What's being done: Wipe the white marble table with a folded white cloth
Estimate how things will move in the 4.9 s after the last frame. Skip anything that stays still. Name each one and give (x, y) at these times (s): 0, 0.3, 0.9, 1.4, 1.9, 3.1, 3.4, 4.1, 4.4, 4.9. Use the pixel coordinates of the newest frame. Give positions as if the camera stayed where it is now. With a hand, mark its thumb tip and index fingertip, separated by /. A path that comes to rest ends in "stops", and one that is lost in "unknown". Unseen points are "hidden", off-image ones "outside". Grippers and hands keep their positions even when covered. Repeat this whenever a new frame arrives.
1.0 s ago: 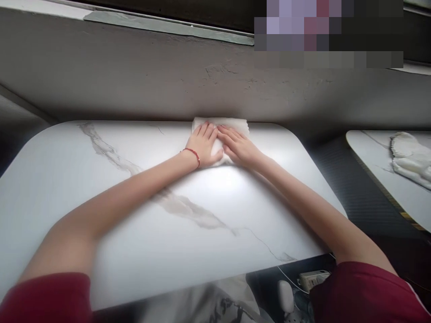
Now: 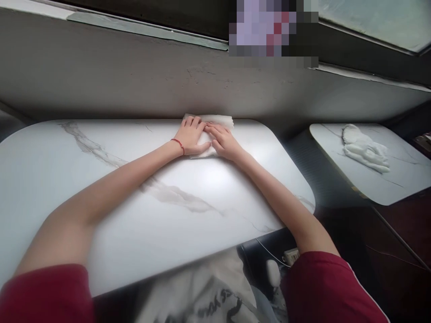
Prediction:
folded white cloth: (208, 135) (237, 174) (252, 166) (244, 133) (294, 180) (243, 144) (240, 203) (197, 142) (188, 135) (185, 132)
left hand: (209, 143)/(206, 127) (240, 183)/(234, 165) (251, 178)/(245, 156) (244, 142)/(240, 127) (293, 192)/(287, 168) (240, 155)/(237, 138) (235, 218)/(231, 189) (191, 154)/(190, 134) (183, 146)/(181, 127) (179, 143)/(178, 124)
right hand: (213, 140)/(203, 129) (244, 178)/(231, 165) (253, 171)/(243, 159) (248, 138)/(239, 129) (296, 188)/(289, 171) (245, 151)/(238, 140) (237, 216)/(233, 190) (196, 152)/(190, 136) (187, 144)/(180, 130) (184, 140)/(178, 126)

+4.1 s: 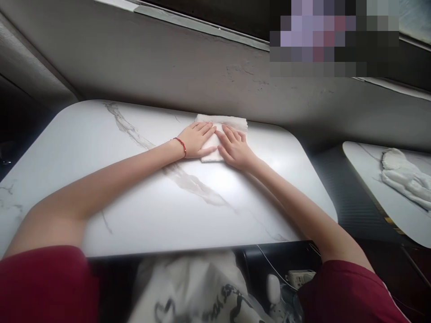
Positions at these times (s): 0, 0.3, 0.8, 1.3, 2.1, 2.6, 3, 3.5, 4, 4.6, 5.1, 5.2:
folded white cloth: (222, 137) (213, 129) (211, 126) (192, 171) (168, 202) (149, 134) (124, 120) (87, 156) (134, 194) (160, 135) (174, 123) (174, 121)
left hand: (214, 148)/(215, 128) (207, 139)/(208, 121) (205, 135)/(205, 118) (186, 184)/(188, 159) (160, 211)/(159, 187) (136, 137)/(141, 125) (111, 123)/(115, 110) (67, 163)/(74, 141) (124, 208)/(124, 175) (155, 143)/(152, 124) (169, 125)/(168, 109) (170, 124)/(168, 109)
right hand: (219, 146)/(215, 131) (211, 137)/(207, 123) (209, 133)/(205, 120) (189, 181)/(186, 159) (169, 213)/(159, 194) (140, 143)/(138, 127) (118, 125)/(114, 115) (76, 164)/(72, 147) (131, 208)/(121, 185) (159, 144)/(150, 134) (171, 128)/(164, 117) (171, 126)/(165, 115)

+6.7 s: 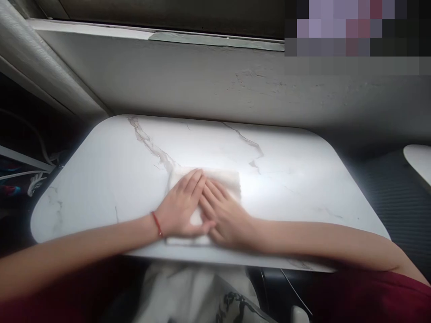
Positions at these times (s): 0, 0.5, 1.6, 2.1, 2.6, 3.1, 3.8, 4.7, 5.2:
folded white cloth: (204, 203) (231, 139) (238, 143) (277, 211) (290, 177) (283, 141) (288, 142) (341, 210) (294, 143)
left hand: (215, 222)/(208, 176) (242, 145)/(236, 127) (235, 141)/(241, 128) (282, 214)/(281, 189) (291, 177)/(290, 158) (283, 143)/(283, 128) (288, 143)/(288, 129) (347, 232)/(347, 192) (292, 156)/(293, 132)
right hand: (201, 215)/(191, 188) (230, 144)/(222, 134) (236, 146)/(230, 132) (280, 221)/(269, 195) (291, 183)/(277, 163) (283, 147)/(274, 132) (291, 148)/(279, 136) (354, 219)/(332, 197) (296, 147)/(283, 138)

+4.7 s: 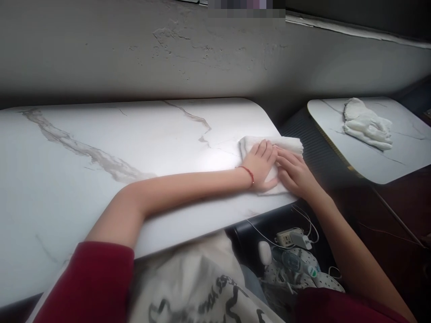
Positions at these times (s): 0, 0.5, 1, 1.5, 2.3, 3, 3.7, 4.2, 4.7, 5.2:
folded white cloth: (271, 163) (233, 116) (224, 115) (221, 181) (168, 115) (171, 119) (167, 195) (88, 137) (65, 130) (79, 150)
left hand: (277, 179)/(273, 148) (233, 127)/(231, 106) (223, 125)/(222, 104) (220, 202)/(220, 165) (170, 128)/(167, 104) (169, 131)/(163, 107) (156, 221)/(157, 178) (93, 151)/(76, 125) (59, 140)/(46, 118) (80, 164)/(70, 142)
right hand: (279, 168)/(264, 155) (235, 119)/(224, 112) (226, 119)/(216, 110) (221, 192)/(209, 166) (166, 118)/(159, 112) (169, 124)/(163, 115) (157, 207)/(153, 185) (90, 138)/(80, 132) (63, 130)/(45, 124) (81, 157)/(67, 146)

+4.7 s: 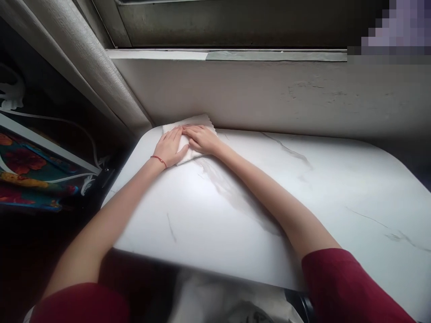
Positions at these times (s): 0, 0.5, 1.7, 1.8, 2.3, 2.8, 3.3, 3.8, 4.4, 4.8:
folded white cloth: (190, 138) (199, 155) (153, 180) (160, 169) (194, 141) (195, 136) (201, 147) (195, 238) (210, 206) (230, 165)
left hand: (187, 145)/(182, 129) (198, 166)/(194, 148) (143, 178)/(149, 162) (151, 166)/(156, 151) (188, 136)/(189, 127) (192, 132)/(191, 123) (194, 146)/(193, 129) (185, 246)/(183, 210) (205, 216)/(199, 179) (229, 173)/(217, 147)
right hand: (191, 138)/(181, 133) (200, 161)/(192, 150) (143, 190)/(143, 173) (152, 176)/(151, 160) (190, 145)/(186, 134) (194, 140)/(188, 130) (198, 154)/(191, 141) (188, 286)/(180, 231) (198, 252)/(193, 197) (218, 194)/(215, 159)

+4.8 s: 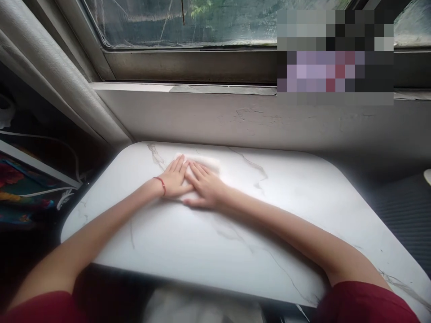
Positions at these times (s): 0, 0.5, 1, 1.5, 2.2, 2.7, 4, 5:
folded white cloth: (196, 177) (209, 156) (210, 161) (229, 234) (256, 182) (252, 160) (298, 236) (338, 222)
left hand: (195, 185)/(188, 161) (212, 162)/(201, 144) (215, 168)/(203, 149) (234, 246)/(221, 203) (262, 194)/(250, 167) (261, 167)/(248, 149) (306, 255)/(292, 212) (353, 233)/(348, 200)
right hand: (182, 204)/(183, 172) (201, 172)/(200, 155) (204, 180)/(201, 160) (222, 268)/(216, 222) (253, 205)/(247, 177) (252, 177)/(245, 157) (312, 247)/(291, 227) (349, 218)/(347, 194)

